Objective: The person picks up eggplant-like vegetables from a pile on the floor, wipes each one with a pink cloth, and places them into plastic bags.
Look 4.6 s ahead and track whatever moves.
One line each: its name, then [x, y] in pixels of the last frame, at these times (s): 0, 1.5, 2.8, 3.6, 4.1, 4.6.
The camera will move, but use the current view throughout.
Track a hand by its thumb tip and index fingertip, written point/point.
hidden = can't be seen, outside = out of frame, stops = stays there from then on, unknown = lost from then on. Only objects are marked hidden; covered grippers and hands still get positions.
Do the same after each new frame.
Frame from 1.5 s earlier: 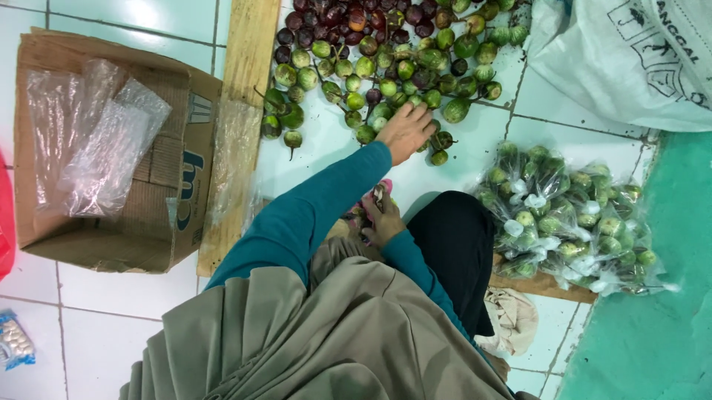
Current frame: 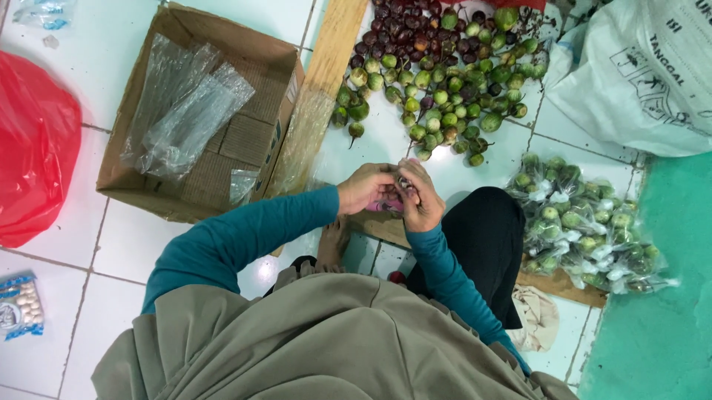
pink patterned cloth: [389, 196] [461, 161] [443, 160] [440, 156] [442, 150] [445, 152]
left hand: [400, 180]/[405, 174] [405, 161]/[416, 162] [401, 167]/[405, 153] [416, 175]/[420, 159] [415, 173]/[418, 157] [412, 176]/[400, 139]
right hand: [402, 181]/[403, 166] [467, 179]/[473, 156] [428, 185]/[429, 167] [423, 179]/[423, 160] [421, 179]/[423, 164] [443, 165]/[445, 157]

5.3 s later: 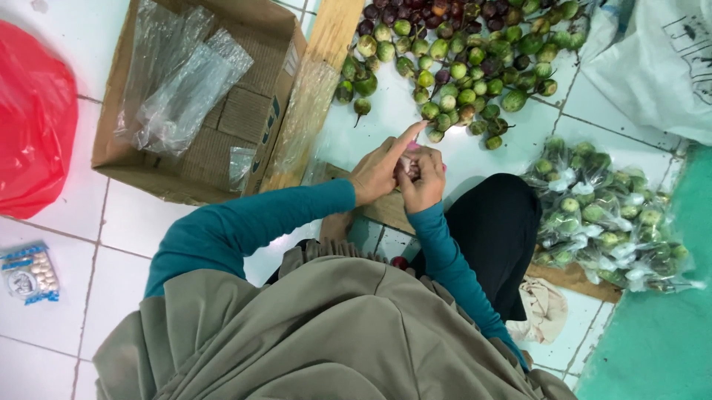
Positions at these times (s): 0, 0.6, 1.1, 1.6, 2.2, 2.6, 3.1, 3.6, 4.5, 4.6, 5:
pink patterned cloth: [412, 162] [395, 191] [395, 191] [395, 191] [395, 191] [395, 191] [395, 191] [395, 191] [421, 173] [422, 173] [421, 161]
small round green eggplant: [395, 164] [382, 174] [400, 168] [410, 160] [415, 165] [431, 150] [420, 150] [408, 157] [351, 137] [347, 135] [341, 134]
clear plastic bag: hidden hidden [315, 186] [330, 184] [395, 147] [375, 115] [398, 150] [399, 154] [317, 96] [313, 87] [312, 85]
left hand: [401, 175]/[421, 122] [383, 162]/[375, 147] [325, 149]/[330, 136] [355, 145]/[357, 140] [400, 146]/[403, 141] [389, 155]/[413, 114] [393, 157]/[412, 111] [391, 160]/[411, 115] [272, 84]/[282, 52] [273, 58]/[274, 36] [348, 29]/[355, 23]
right hand: [403, 156]/[408, 153] [373, 183]/[375, 154] [390, 172]/[395, 153] [402, 169]/[410, 144] [412, 175]/[418, 143] [426, 159]/[432, 138] [415, 159]/[422, 139] [408, 155]/[401, 146] [402, 182]/[395, 159] [404, 184]/[396, 163] [402, 175]/[408, 146]

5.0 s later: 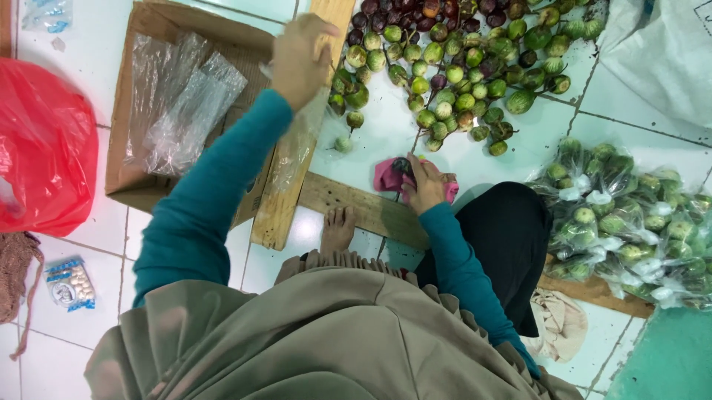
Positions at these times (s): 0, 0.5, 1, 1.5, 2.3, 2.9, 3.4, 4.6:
pink patterned cloth: [407, 178] [412, 169] [424, 134] [451, 178] [553, 380] outside outside [452, 295]
small round green eggplant: hidden hidden hidden [428, 112] [486, 221] [465, 291] [467, 306] hidden
left hand: [328, 44]/[334, 37] [372, 65]/[384, 47] [397, 81]/[396, 51] [428, 130]/[438, 96] [500, 237]/[512, 232] [470, 302]/[476, 277] [461, 305]/[463, 277] [431, 205]/[435, 204]
right hand: [404, 183]/[409, 153] [414, 207]/[421, 196] [426, 167]/[435, 175] [460, 160]/[457, 167] [510, 199]/[547, 180] [493, 264]/[518, 269] [511, 293]/[580, 299] [460, 200]/[483, 186]

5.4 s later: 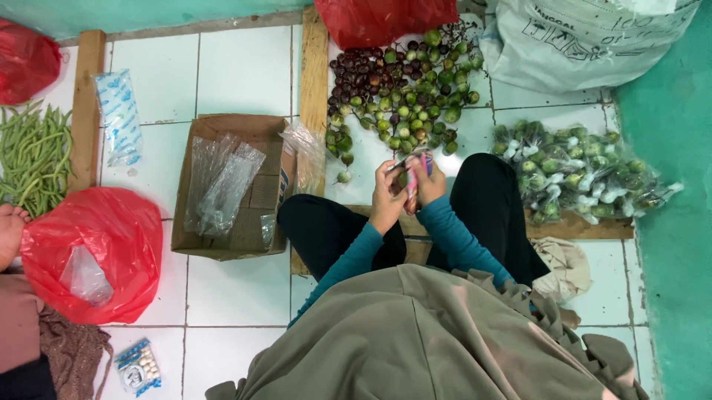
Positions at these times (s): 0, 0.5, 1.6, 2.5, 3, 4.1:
pink patterned cloth: [414, 178] [419, 163] [413, 172] [415, 176] [417, 198] [392, 166]
small round green eggplant: [400, 178] [403, 172] hidden [405, 195] [405, 192] [380, 176]
clear plastic bag: [311, 147] [311, 147] [311, 147] [311, 147] [314, 149] [371, 195]
left hand: [410, 187]/[396, 160] [412, 181]/[394, 145] [419, 184]/[403, 144] [406, 177]/[411, 186] [332, 159]/[326, 154] [374, 187]/[371, 187]
right hand: [411, 160]/[417, 155] [408, 150]/[417, 144] [405, 170]/[413, 153] [413, 168]/[419, 172] [407, 184]/[418, 181] [384, 176]/[389, 160]

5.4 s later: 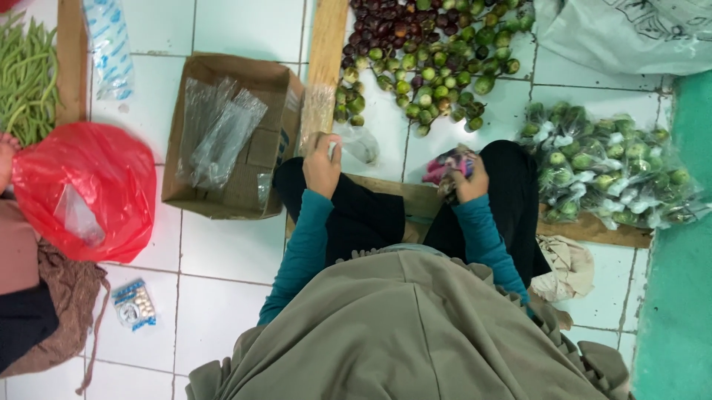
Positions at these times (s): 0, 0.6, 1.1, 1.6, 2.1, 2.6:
pink patterned cloth: [449, 170] [498, 168] [505, 168] [498, 165] [488, 161] [393, 161]
small round green eggplant: [368, 154] [388, 144] [388, 144] [388, 144] hidden hidden
small round green eggplant: [362, 144] [393, 132] [393, 132] [393, 132] hidden hidden
small round green eggplant: hidden hidden hidden [468, 115] [417, 110] hidden
clear plastic bag: [355, 142] [404, 102] stops
left hand: [336, 144]/[336, 139] [447, 139]/[456, 134] [483, 116]/[492, 108] [473, 103]/[471, 103] [396, 105]/[401, 106] [387, 160]/[394, 160]
right hand: [451, 168]/[467, 150] [514, 160]/[524, 148] [522, 156]/[529, 149] [512, 157]/[518, 151] [504, 150]/[510, 143] [387, 172]/[401, 145]

